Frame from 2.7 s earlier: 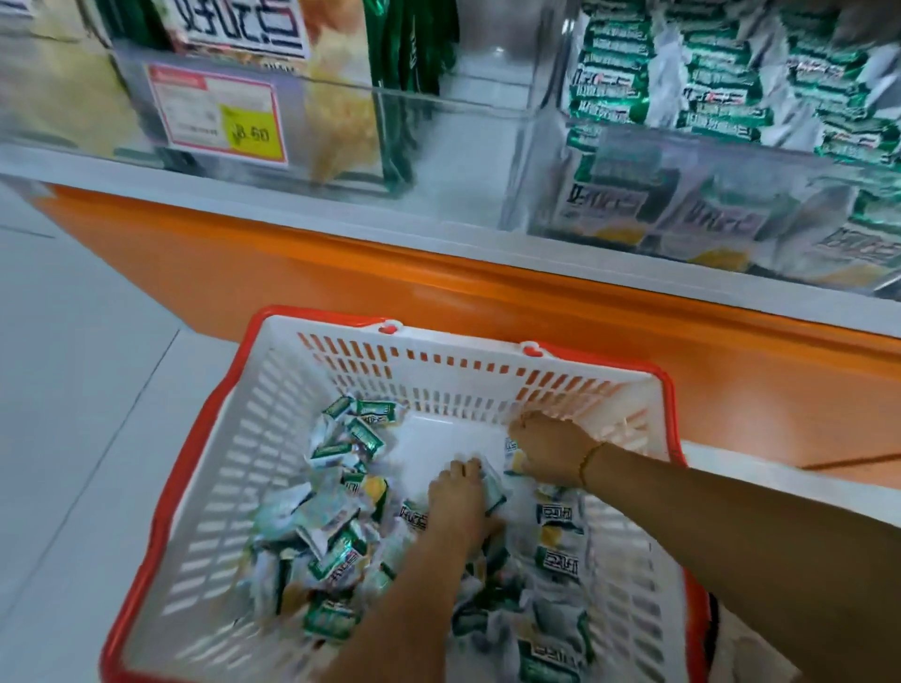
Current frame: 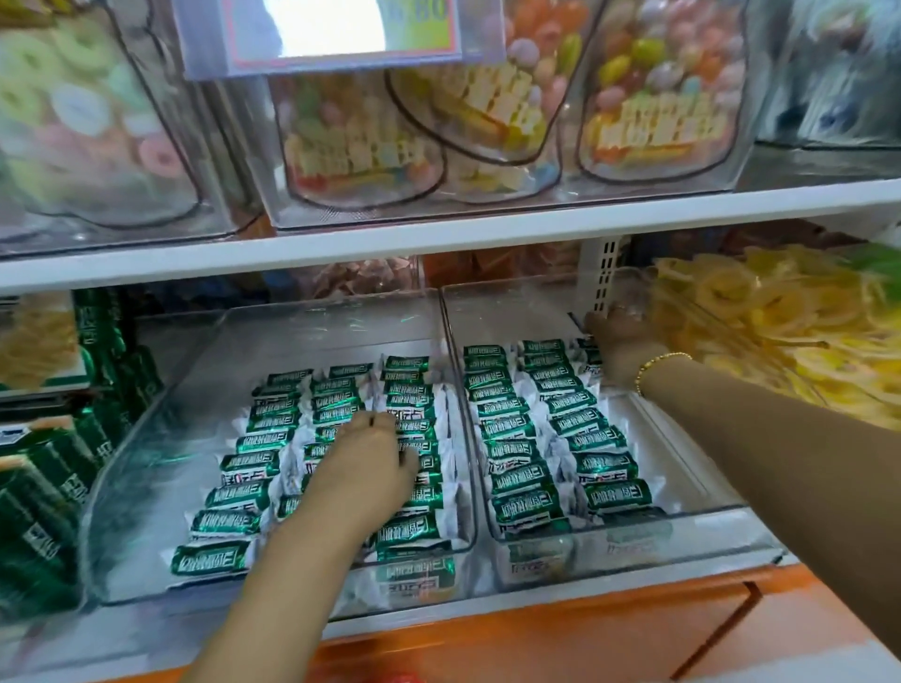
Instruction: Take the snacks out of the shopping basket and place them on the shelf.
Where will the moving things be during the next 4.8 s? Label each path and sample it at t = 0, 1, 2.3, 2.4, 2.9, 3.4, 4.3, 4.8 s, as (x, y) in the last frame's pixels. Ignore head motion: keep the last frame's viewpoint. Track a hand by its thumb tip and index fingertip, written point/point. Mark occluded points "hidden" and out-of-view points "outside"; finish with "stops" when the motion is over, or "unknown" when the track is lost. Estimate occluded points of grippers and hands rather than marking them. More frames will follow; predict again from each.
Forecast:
small green and white snack packet: hidden outside outside outside outside outside (617, 382) (613, 380)
small green and white snack packet: hidden outside outside outside outside outside (609, 365) (608, 367)
left hand: (414, 438)/(392, 407) outside outside outside outside outside (632, 462)/(600, 418) (619, 452)/(596, 440)
right hand: (601, 355)/(596, 321) outside outside outside outside outside/(525, 641) (653, 405)/(643, 370) (637, 379)/(602, 354)

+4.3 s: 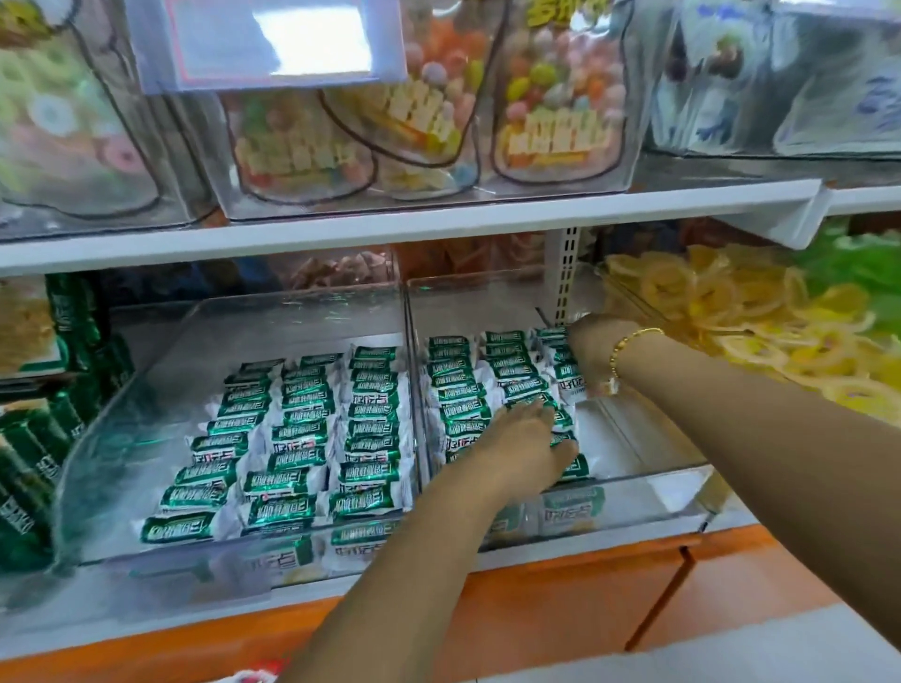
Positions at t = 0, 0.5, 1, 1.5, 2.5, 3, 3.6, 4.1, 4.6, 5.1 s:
small green and white snack packet: (566, 369) (563, 367) (551, 445) hidden hidden hidden hidden hidden hidden hidden
small green and white snack packet: (559, 353) (559, 355) (541, 422) hidden hidden hidden hidden hidden hidden hidden
small bunch of green and white snack packets: outside outside outside outside outside outside (570, 451) (587, 393) (584, 394) hidden
left hand: (572, 439)/(549, 401) (561, 430)/(545, 421) (304, 679)/outside outside outside outside (563, 510)/(536, 410) (583, 462)/(547, 478) (582, 458)/(550, 465) (373, 671)/outside
right hand: (599, 390)/(592, 358) (587, 366)/(557, 344) (401, 645)/(434, 641) outside outside outside (580, 536)/(535, 422) (617, 427)/(591, 365) (604, 420)/(584, 378) (495, 526)/(517, 523)

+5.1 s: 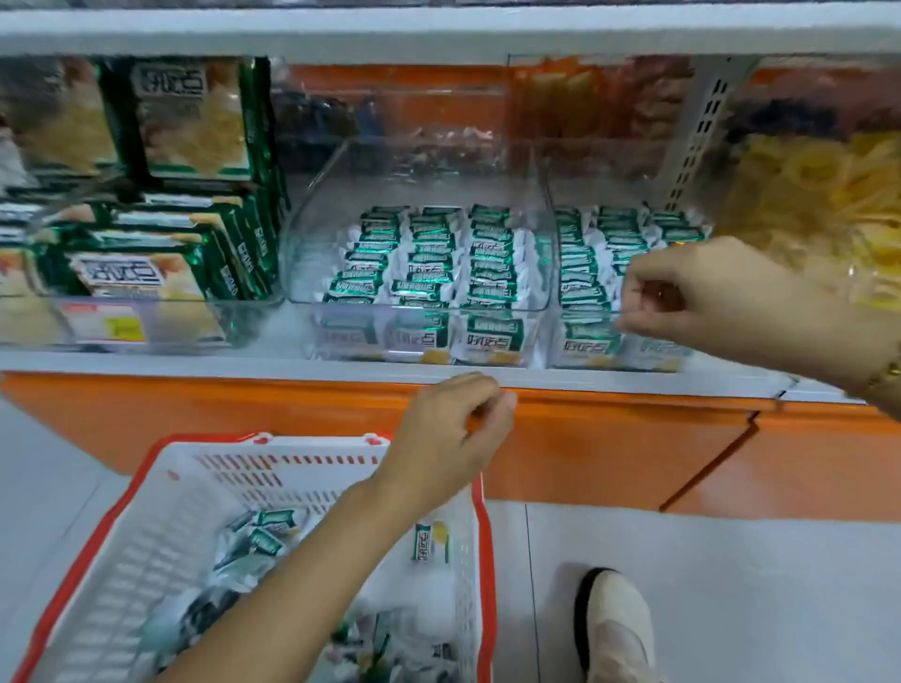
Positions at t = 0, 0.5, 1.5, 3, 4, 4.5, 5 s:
small green and white snack packet: hidden hidden outside (414, 409) (546, 335) (750, 206) (704, 305)
small green and white snack packet: hidden hidden outside (298, 430) (507, 320) (741, 163) (711, 284)
left hand: (511, 396)/(489, 430) (337, 670)/(337, 617) outside/(370, 681) (276, 406)/(386, 387) (566, 388)/(550, 308) (740, 245)/(707, 133) (665, 290)/(631, 323)
right hand: (615, 323)/(638, 319) (393, 643)/(400, 619) outside/(407, 670) (432, 443)/(403, 381) (535, 358)/(518, 310) (724, 246)/(711, 160) (736, 296)/(708, 273)

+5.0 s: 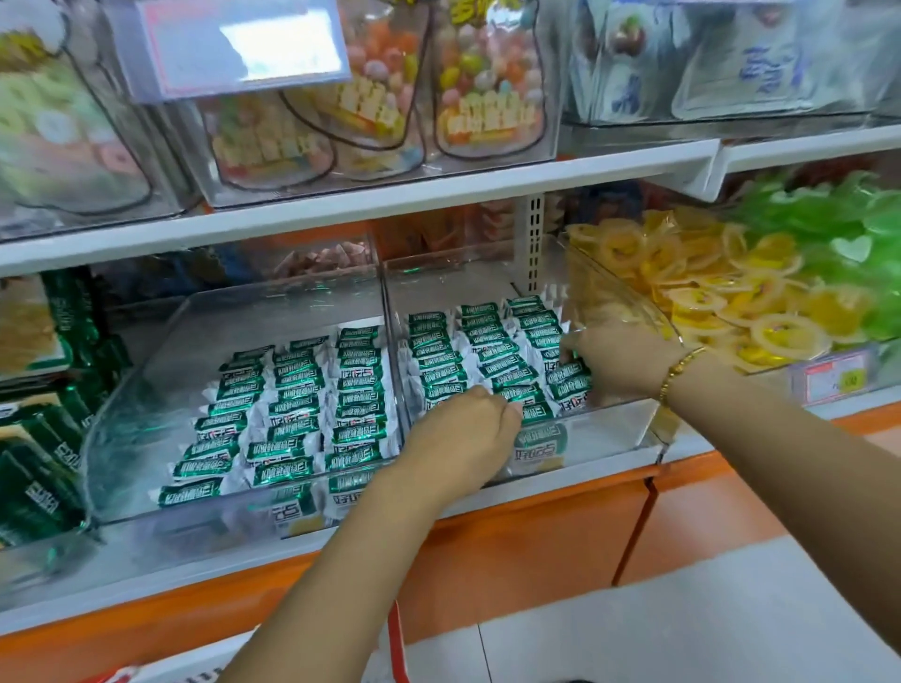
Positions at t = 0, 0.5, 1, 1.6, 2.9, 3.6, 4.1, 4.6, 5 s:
small green and white snack packet: (570, 387) (568, 391) (557, 427) (557, 427) (557, 427) hidden hidden hidden hidden
small green and white snack packet: (566, 372) (562, 374) (547, 410) (547, 410) (547, 410) hidden hidden hidden hidden
small bunch of green and white snack packets: hidden hidden hidden outside outside (549, 429) (574, 409) (588, 398) (606, 416)
left hand: (519, 398)/(502, 430) (519, 397)/(503, 432) (312, 644)/outside outside (400, 660)/outside (552, 423)/(534, 405) (558, 386)/(543, 403) (535, 397)/(527, 411) (534, 399)/(536, 381)
right hand: (593, 375)/(565, 355) (598, 364)/(572, 335) (369, 602)/(398, 589) outside outside (591, 473)/(530, 389) unknown

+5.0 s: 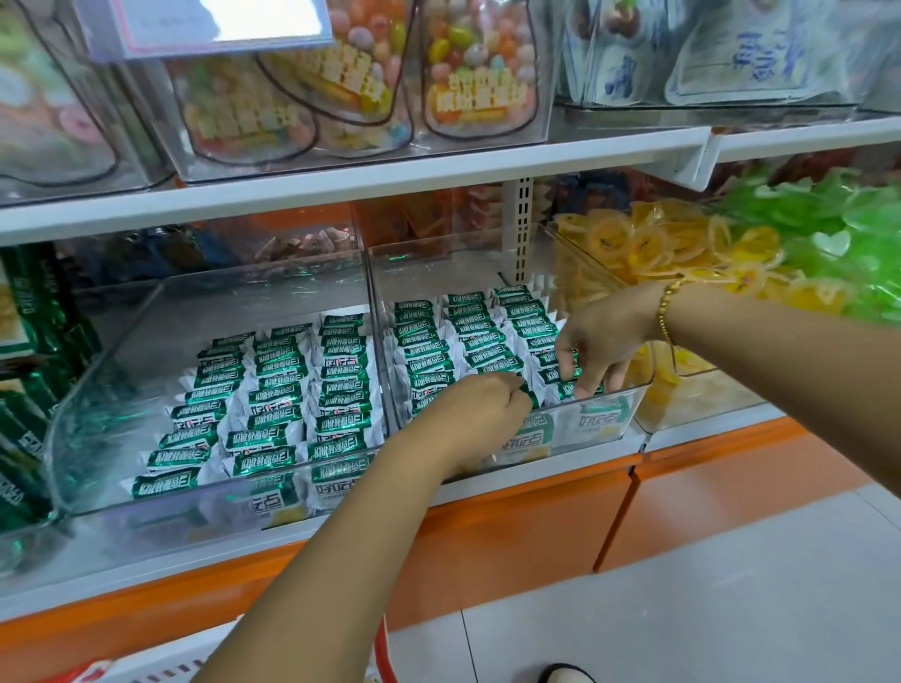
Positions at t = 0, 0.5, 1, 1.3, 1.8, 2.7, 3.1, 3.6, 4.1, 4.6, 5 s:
small green and white snack packet: hidden hidden hidden hidden outside (214, 604) (160, 481) (232, 326) (224, 330) (225, 328) (209, 324)
small green and white snack packet: hidden hidden hidden hidden outside (103, 654) (35, 495) (208, 300) (197, 310) (200, 309) (178, 309)
left hand: (521, 388)/(522, 370) (500, 385)/(517, 390) outside outside outside (132, 635)/(181, 626) (38, 511)/(97, 600) (87, 433)/(70, 402) (79, 438)/(73, 398) (67, 472)/(41, 419) outside
right hand: (576, 397)/(568, 382) (571, 387)/(583, 370) outside outside outside (168, 613)/(194, 582) (77, 518)/(139, 503) (181, 342)/(230, 305) (211, 363)/(198, 300) (222, 332)/(207, 296) (193, 329)/(201, 303)

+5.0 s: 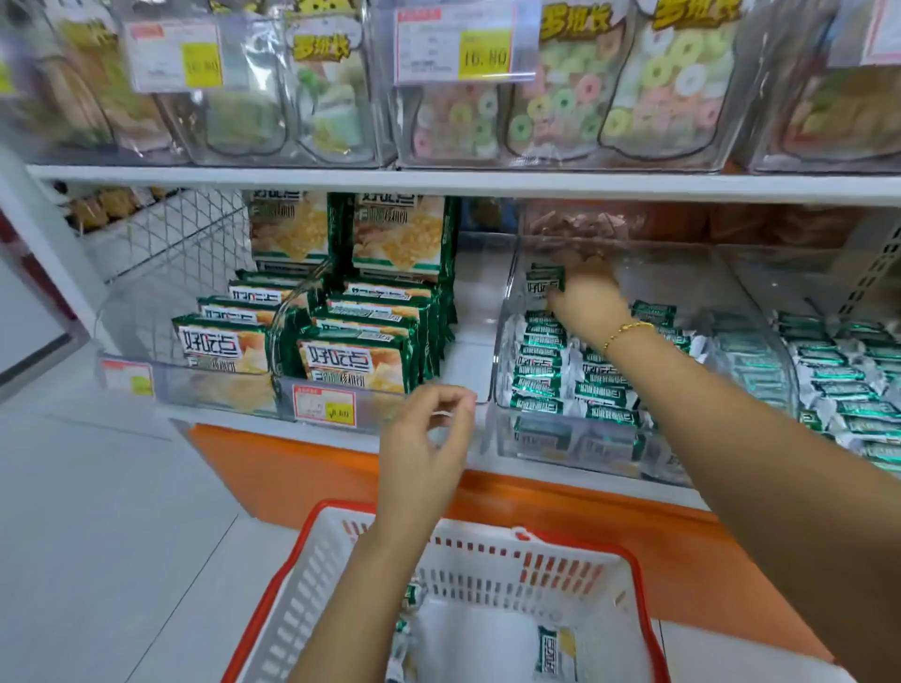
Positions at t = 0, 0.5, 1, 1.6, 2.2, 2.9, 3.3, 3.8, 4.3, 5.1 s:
small green and white snack packet: hidden outside outside (401, 659) (589, 477) (546, 303) (539, 313) stops
small green and white snack packet: hidden hidden (393, 648) (368, 606) (554, 440) (549, 282) (542, 291) (550, 311) hidden hidden
left hand: (468, 399)/(480, 400) (415, 614)/(413, 600) (399, 664)/(397, 637) (365, 590)/(372, 597) (528, 410)/(522, 380) (524, 348)/(495, 311) (528, 354)/(500, 309) (469, 473)/(464, 509) outside outside
right hand: (556, 288)/(559, 267) (459, 624)/(464, 623) outside (401, 664)/(402, 619) (569, 487)/(571, 425) (537, 310)/(554, 273) (535, 320)/(549, 270) (491, 483)/(517, 501) outside/(459, 660) outside/(492, 682)

